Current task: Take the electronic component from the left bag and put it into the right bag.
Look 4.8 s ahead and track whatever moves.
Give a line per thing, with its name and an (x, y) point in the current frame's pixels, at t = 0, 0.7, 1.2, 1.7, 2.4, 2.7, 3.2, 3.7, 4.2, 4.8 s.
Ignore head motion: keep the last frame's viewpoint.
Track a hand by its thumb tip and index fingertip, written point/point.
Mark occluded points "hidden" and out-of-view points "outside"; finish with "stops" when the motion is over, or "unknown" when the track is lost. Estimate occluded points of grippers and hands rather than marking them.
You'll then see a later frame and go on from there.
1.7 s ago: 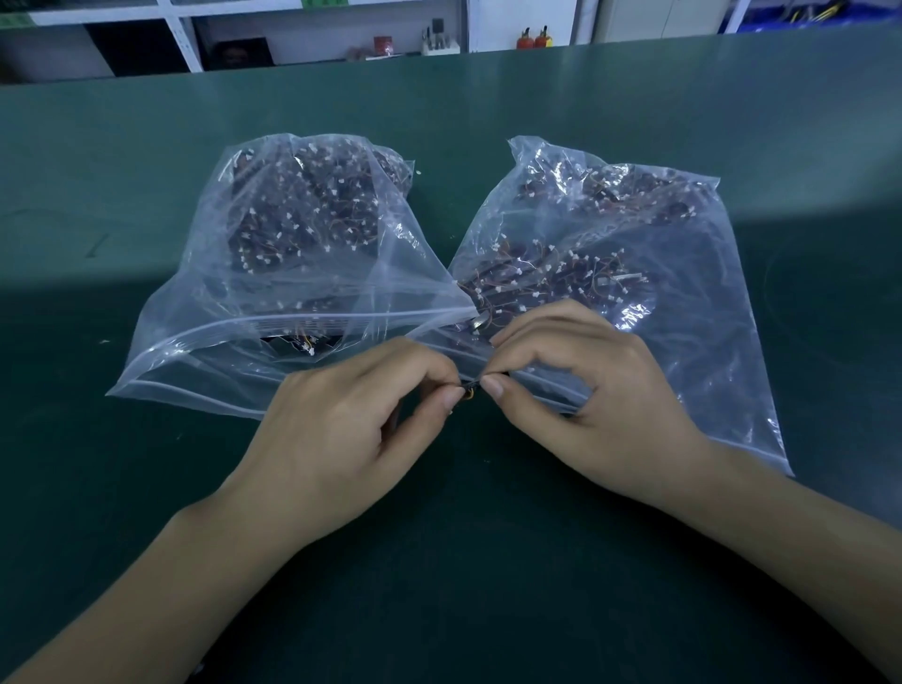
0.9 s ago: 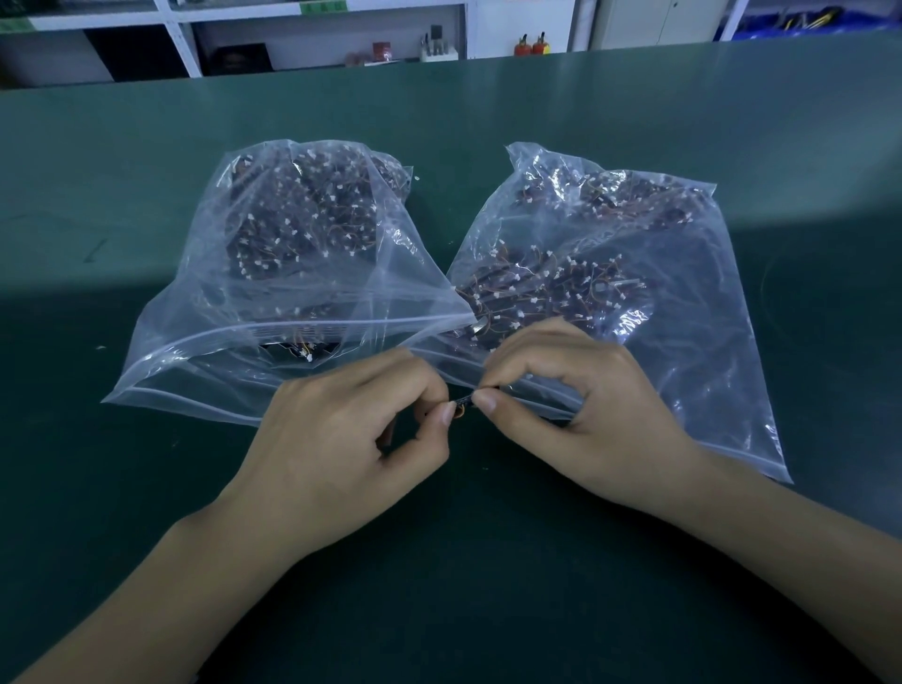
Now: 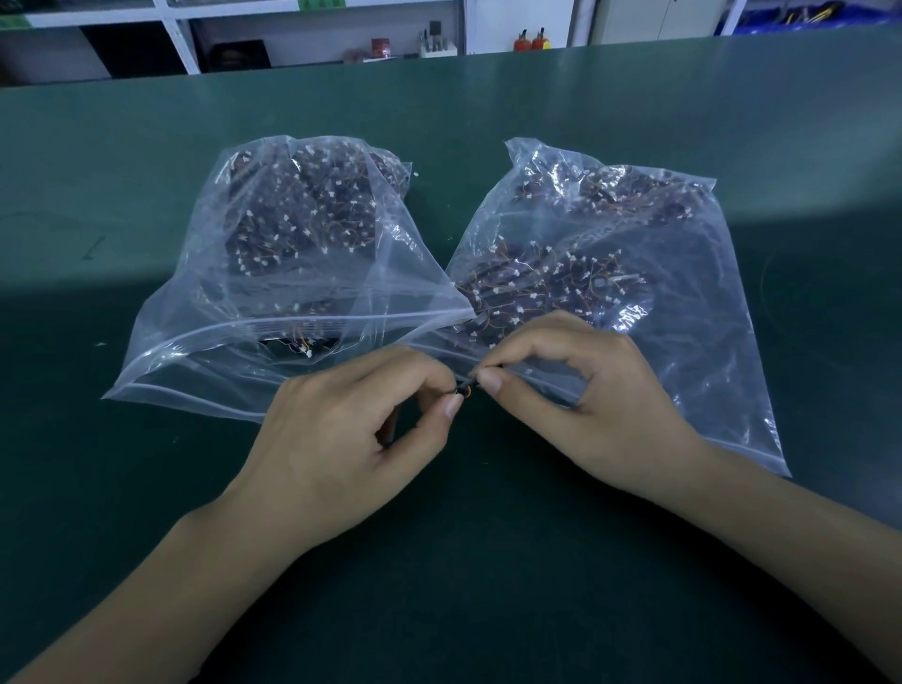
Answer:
small black circuit board with orange wire: (467, 386) (477, 359) (460, 361) (460, 361) (460, 361) (460, 361) hidden hidden hidden hidden
small black circuit board with orange wire: hidden hidden hidden hidden hidden hidden hidden (469, 359) (467, 365) (465, 383)
small black circuit board with orange wire: hidden hidden hidden hidden hidden hidden hidden (473, 374) (472, 373) (471, 399)
left hand: (446, 392)/(441, 405) (446, 356)/(447, 364) (374, 342)/(337, 396) (320, 328)/(272, 364) (321, 325)/(292, 344) (312, 321)/(294, 334) (380, 334)/(382, 329) (441, 371)/(441, 366) (450, 381)/(439, 395) (448, 386)/(441, 372)
right hand: (489, 377)/(483, 381) (550, 352)/(516, 371) (549, 359)/(506, 377) (548, 358)/(506, 377) (543, 361)/(506, 382) (544, 360)/(507, 381) (510, 379)/(496, 371) (478, 397)/(469, 325) (496, 372)/(473, 343) (490, 379)/(461, 360)

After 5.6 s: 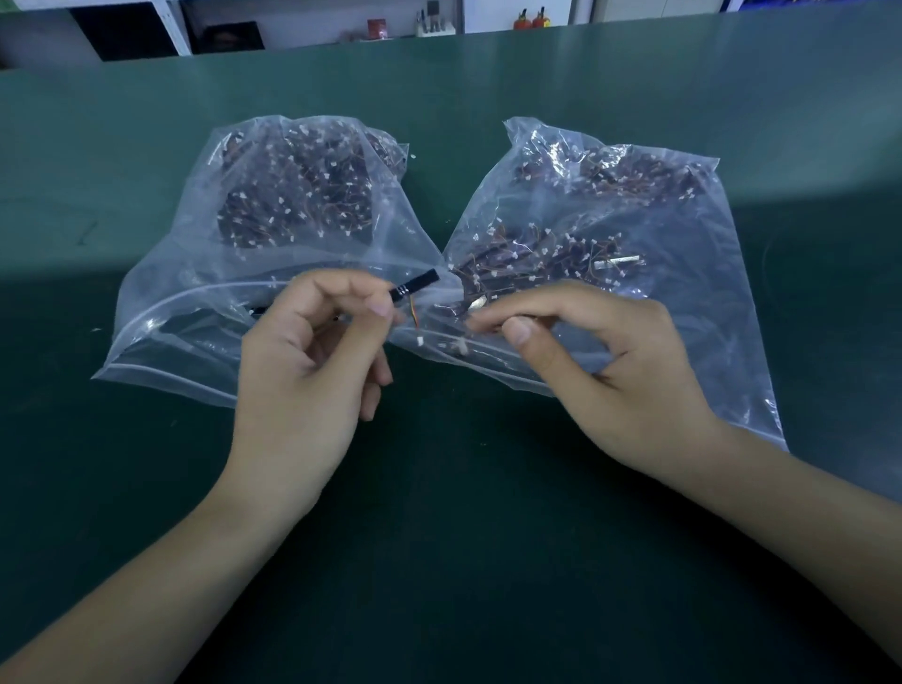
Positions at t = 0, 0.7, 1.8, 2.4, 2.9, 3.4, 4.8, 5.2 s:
small black circuit board with orange wire: (411, 288) (454, 324) (466, 357) (466, 362) (467, 359) (471, 350) (470, 355) hidden
small black circuit board with orange wire: (459, 343) (451, 410) (451, 410) (451, 410) (451, 410) (451, 410) (453, 411) (491, 366)
left hand: (378, 304)/(385, 304) (416, 325)/(418, 316) (439, 353)/(442, 336) (447, 364)/(439, 352) (445, 362)/(437, 355) (424, 357)/(444, 353) (441, 425)/(406, 438) (443, 346)/(426, 361)
right hand: (515, 323)/(487, 310) (482, 364)/(458, 354) (487, 360)/(487, 370) (486, 366)/(487, 376) (487, 365)/(489, 375) (535, 338)/(513, 350) (515, 353)/(500, 350) (489, 341)/(509, 380)

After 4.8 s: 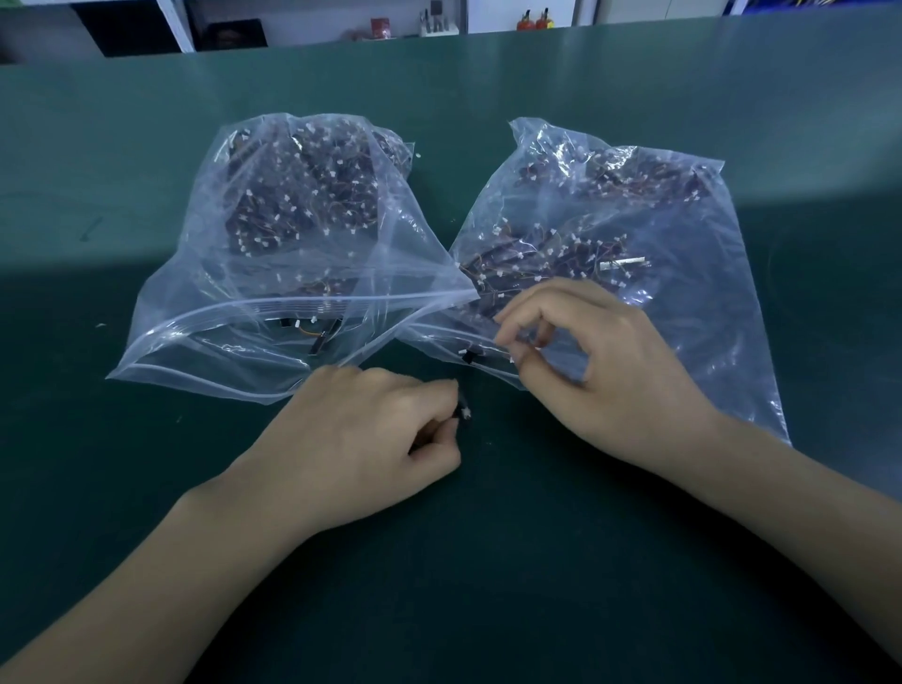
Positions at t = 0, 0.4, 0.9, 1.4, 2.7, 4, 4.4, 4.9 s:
small black circuit board with orange wire: (462, 409) (503, 364) (468, 383) (471, 352) (477, 361) (470, 359) (484, 356) hidden
left hand: (447, 424)/(412, 436) (450, 345)/(433, 359) (454, 342)/(447, 350) (457, 358)/(444, 394) (459, 361)/(445, 405) (440, 349)/(446, 355) (461, 357)/(456, 361) (501, 376)/(493, 326)
right hand: (521, 352)/(507, 349) (497, 340)/(516, 380) (487, 363)/(488, 386) (492, 340)/(491, 382) (493, 346)/(484, 389) (542, 339)/(526, 335) (537, 347)/(524, 354) (536, 348)/(519, 358)

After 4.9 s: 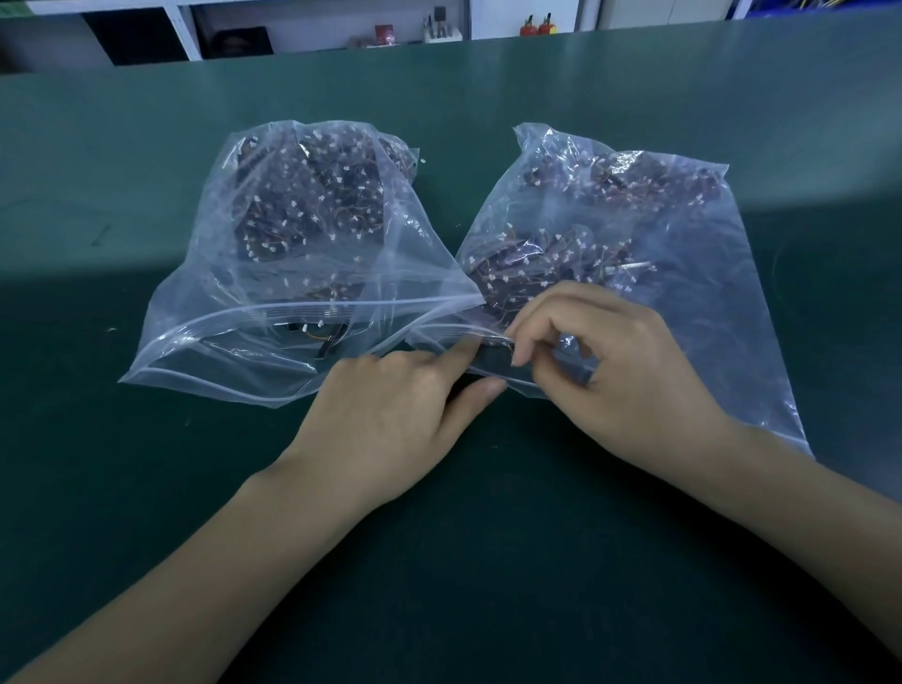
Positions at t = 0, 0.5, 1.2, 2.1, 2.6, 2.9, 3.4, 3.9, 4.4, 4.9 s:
left hand: (507, 380)/(498, 331) (337, 314)/(316, 329) (333, 302)/(319, 331) (477, 375)/(455, 410) (463, 365)/(448, 400) (459, 367)/(451, 393) (453, 372)/(457, 392) (450, 378)/(457, 398) (452, 381)/(450, 405) (449, 383)/(445, 408)
right hand: (541, 352)/(525, 363) (539, 356)/(526, 366) (537, 359)/(521, 364) (482, 400)/(486, 396) (505, 356)/(501, 362) (498, 362)/(494, 369) (495, 369)/(491, 374) (498, 374)/(495, 380) stops

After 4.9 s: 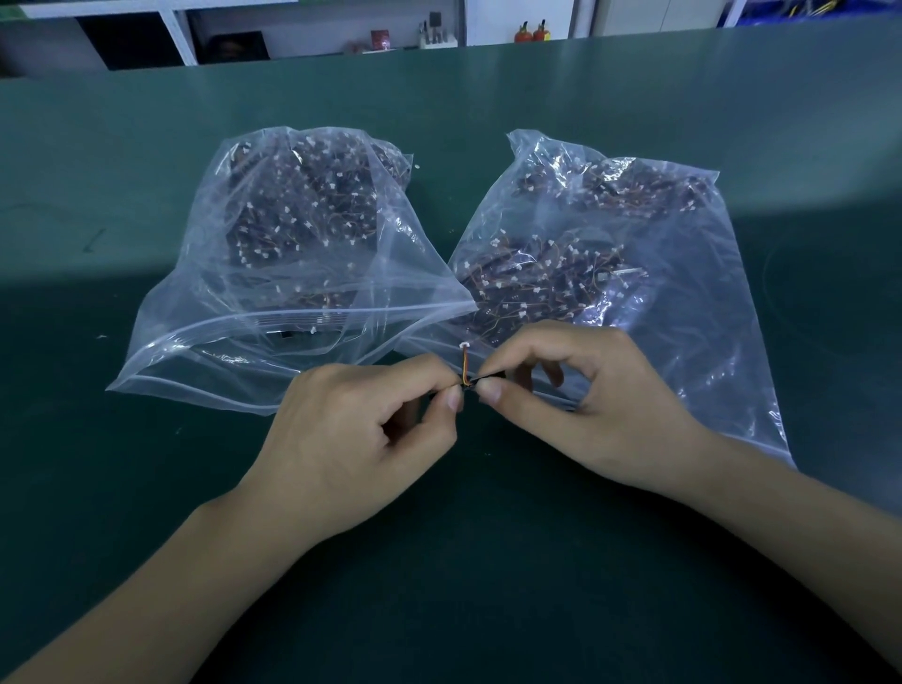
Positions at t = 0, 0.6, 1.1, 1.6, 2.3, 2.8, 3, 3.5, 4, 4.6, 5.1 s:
small black circuit board with orange wire: (469, 379) (479, 359) (493, 355) (488, 357) hidden hidden hidden hidden hidden hidden hidden
small black circuit board with orange wire: hidden hidden hidden hidden hidden hidden hidden hidden (423, 368) (453, 378) (464, 366)
left hand: (441, 390)/(437, 416) (439, 358)/(436, 357) (457, 376)/(463, 371) (464, 383)/(487, 377) (315, 313)/(296, 345) (324, 338)/(315, 330) (324, 339)/(319, 326) (356, 314)/(369, 309) (414, 336)/(421, 318) (421, 328)/(421, 309) (434, 358)/(433, 390)
right hand: (486, 387)/(484, 389) (489, 394)/(482, 354) (541, 345)/(513, 343) (539, 348)/(514, 350) (534, 386)/(485, 375) (496, 379)/(470, 365) (481, 370)/(462, 367) (480, 371)/(460, 369) (473, 373)/(461, 338) (476, 386)/(476, 393) (482, 370)/(480, 394)

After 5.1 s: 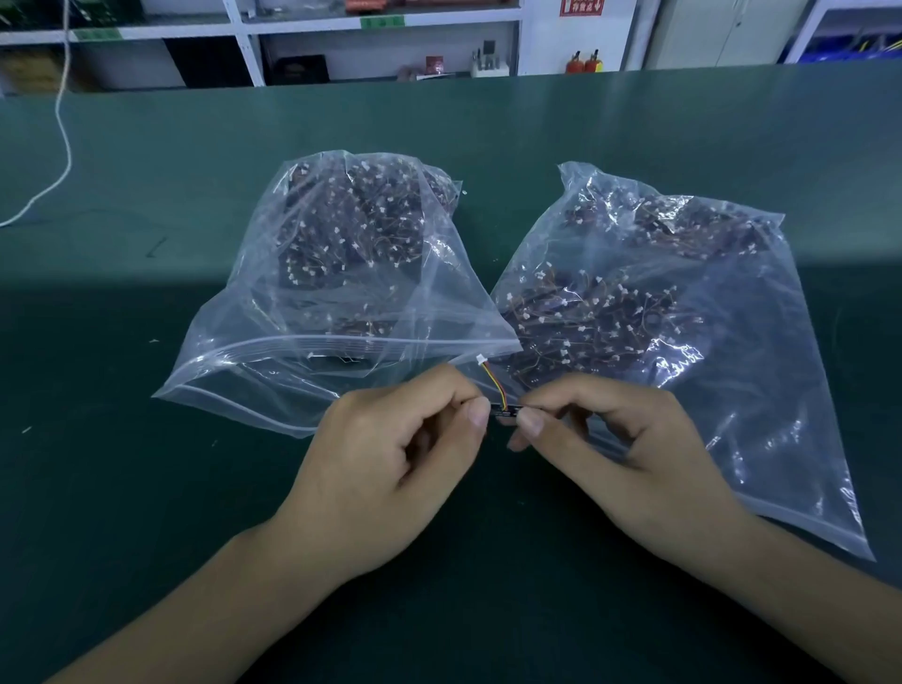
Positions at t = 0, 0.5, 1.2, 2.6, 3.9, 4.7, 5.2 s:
left hand: (474, 401)/(470, 433) (488, 411)/(480, 447) (482, 418)/(471, 451) (497, 426)/(518, 401) (354, 365)/(320, 366) (347, 358)/(294, 413) (368, 366)/(352, 377)
right hand: (524, 417)/(519, 441) (521, 425)/(521, 445) (521, 427)/(521, 448) (573, 396)/(545, 396) (563, 403)/(536, 405) stops

